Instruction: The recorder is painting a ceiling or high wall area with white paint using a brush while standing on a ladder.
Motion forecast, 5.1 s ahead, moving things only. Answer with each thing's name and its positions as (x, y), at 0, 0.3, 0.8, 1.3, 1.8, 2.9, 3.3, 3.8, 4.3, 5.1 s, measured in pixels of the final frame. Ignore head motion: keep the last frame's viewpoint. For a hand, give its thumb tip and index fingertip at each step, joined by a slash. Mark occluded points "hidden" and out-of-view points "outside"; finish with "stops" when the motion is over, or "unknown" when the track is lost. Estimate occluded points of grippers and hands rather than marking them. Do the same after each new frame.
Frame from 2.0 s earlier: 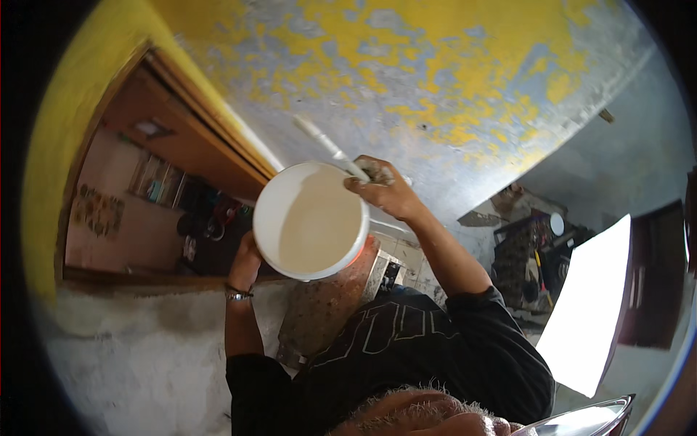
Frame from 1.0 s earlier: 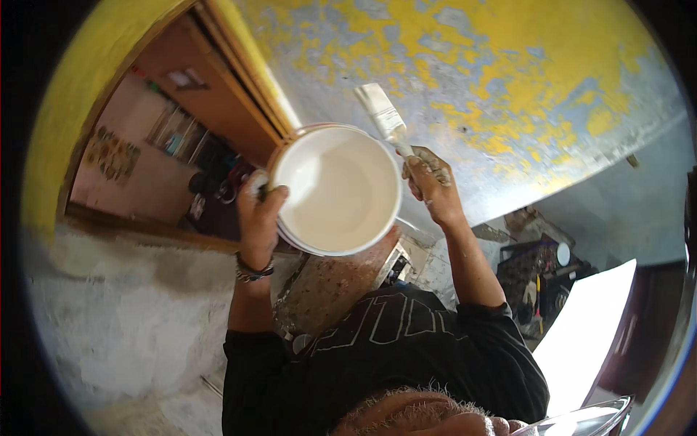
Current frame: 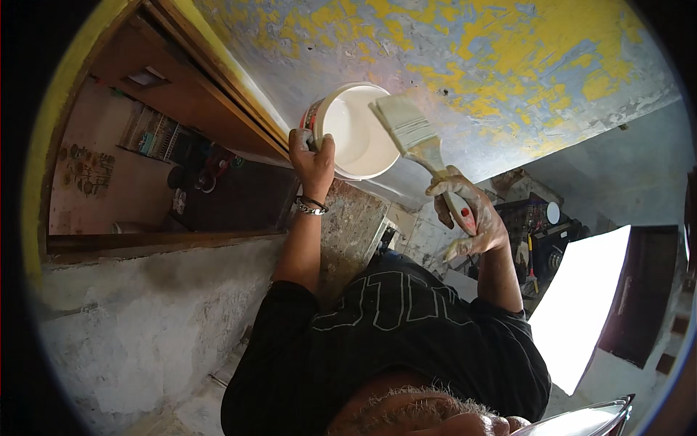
white and orange paint bucket: (353, 131) (372, 141) (400, 158) (412, 148) (429, 150) (312, 130) (319, 132) (319, 132) (322, 130) (327, 132)
wide paintbrush: (425, 150) (399, 162) (397, 156) (445, 143) (466, 148) (504, 126) (473, 135) (464, 163) (486, 161) (459, 138)
left hand: (325, 136)/(313, 138) (349, 144)/(336, 143) (375, 158)/(362, 154) (383, 141)/(371, 142) (403, 140)/(392, 143) (291, 140)/(287, 140) (293, 137)/(291, 140) (293, 139)/(289, 135) (295, 136)/(291, 136) (299, 138)/(294, 140)
right hand: (455, 253)/(437, 183) (409, 216)/(405, 174) (389, 157)/(387, 138) (478, 147)/(462, 145) (489, 173)/(481, 158) (514, 138)/(510, 134) (480, 142)/(478, 140) (469, 164)/(468, 164) (493, 167)/(489, 165) (457, 144)/(457, 144)

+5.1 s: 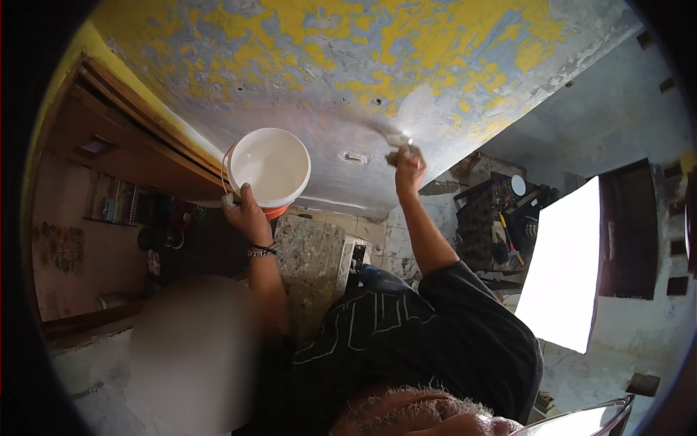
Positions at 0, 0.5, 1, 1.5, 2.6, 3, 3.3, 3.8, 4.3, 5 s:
wide paintbrush: (401, 142) (399, 124) (406, 103) (384, 162) (391, 91) (450, 135) (464, 110) (415, 167) (425, 152) (467, 72)
right hand: (399, 149)/(400, 148) (410, 141)/(406, 135) (412, 124)/(411, 119) (383, 167)/(381, 167) (386, 120)/(383, 113) (452, 155)/(453, 152) (460, 142)/(455, 136) (412, 176)/(412, 173) (428, 172)/(421, 174) (476, 106)/(469, 97)

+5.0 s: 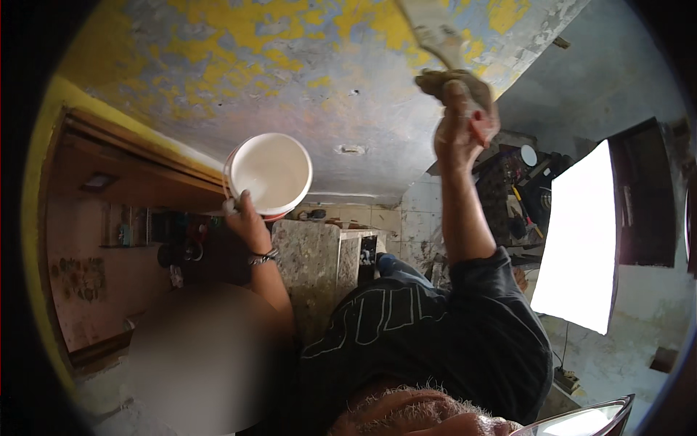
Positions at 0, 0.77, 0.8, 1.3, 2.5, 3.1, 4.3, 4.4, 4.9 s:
white and orange paint bucket: (269, 177) (390, 165) (391, 165) (406, 159) (353, 159) (277, 161) (272, 163) stops
wide paintbrush: (441, 46) (403, 162) (404, 162) (438, 174) (495, 71) (467, 99) (479, 116) (510, 90) (481, 129)
left hand: (245, 191)/(242, 190) (369, 159)/(356, 151) (374, 159)/(361, 151) (377, 149)/(366, 159) (317, 159)/(312, 166) (251, 169)/(253, 177) (246, 176)/(247, 173) stops
right hand: (456, 83)/(449, 73) (396, 166)/(395, 160) (399, 166)/(398, 160) (452, 207)/(452, 192) (514, 96)/(506, 88) (475, 113)/(473, 110) (487, 129)/(484, 127) (529, 108)/(521, 105) (485, 138)/(486, 133)

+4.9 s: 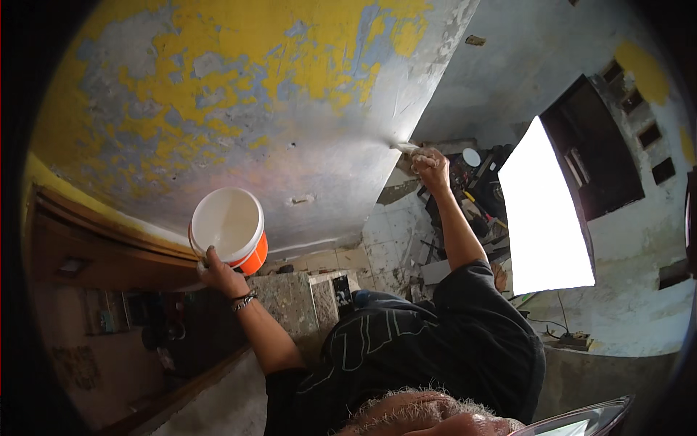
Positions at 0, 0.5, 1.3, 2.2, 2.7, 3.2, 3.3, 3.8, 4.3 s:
wide paintbrush: (409, 149) (495, 7) (395, 125) (426, 118) outside (381, 167) (376, 182) (431, 1) (390, 163)
right hand: (415, 156)/(415, 152) (515, 32)/(508, 25) (405, 134)/(406, 133) (442, 128)/(440, 123) outside (389, 188)/(386, 167) (380, 200)/(371, 183) (453, 35)/(449, 10) (396, 182)/(387, 164)

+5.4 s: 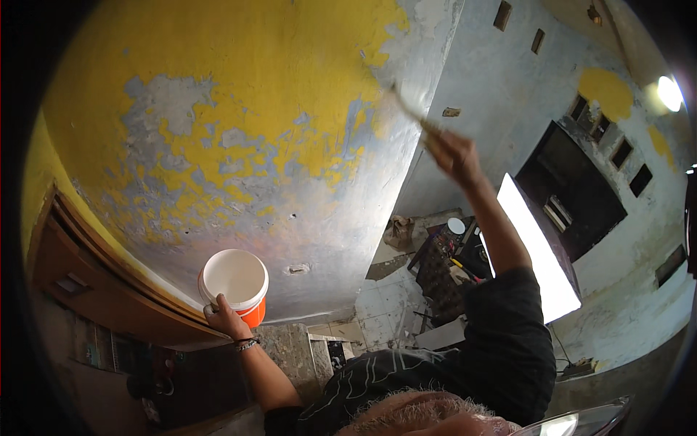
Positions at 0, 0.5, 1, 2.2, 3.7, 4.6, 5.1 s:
white and orange paint bucket: (235, 286) (234, 289) (235, 288) (250, 288) (250, 286) (302, 280) (305, 276)
wide paintbrush: (415, 114) (493, 9) (401, 206) (383, 314) (348, 219) (309, 268) (324, 275)
left hand: (217, 294)/(218, 300) (218, 296)/(216, 303) (217, 295)/(217, 303) (228, 293)/(226, 300) (228, 294)/(227, 300) (279, 279)/(269, 278) (282, 276)/(276, 282)
right hand: (421, 145)/(423, 123) (504, 22)/(507, 13) (408, 211)/(407, 200) (377, 315)/(383, 313) (361, 230)/(357, 221) (303, 272)/(303, 268) (343, 278)/(337, 272)

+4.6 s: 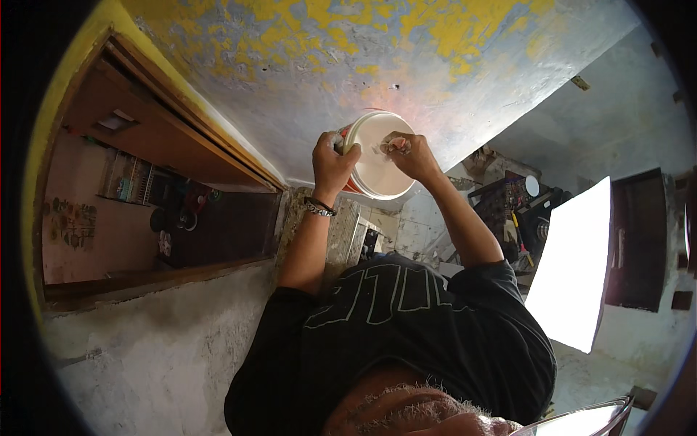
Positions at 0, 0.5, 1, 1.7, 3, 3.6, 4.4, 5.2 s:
white and orange paint bucket: (379, 155) (385, 153) (412, 133) (360, 131) (294, 140) stops
wide paintbrush: (392, 146) (409, 160) (456, 119) (498, 61) (472, 82) (547, 0) hidden (447, 41)
left hand: (355, 145)/(345, 139) (361, 142)/(350, 146) (379, 118)/(367, 127) (321, 129)/(313, 138) (267, 144)/(265, 154) (269, 144)/(267, 151) stops
right hand: (384, 147)/(385, 144) (428, 173)/(424, 164) (476, 164)/(473, 154) (516, 89)/(520, 74) (484, 105)/(483, 95) (557, 39)/(561, 25) unknown

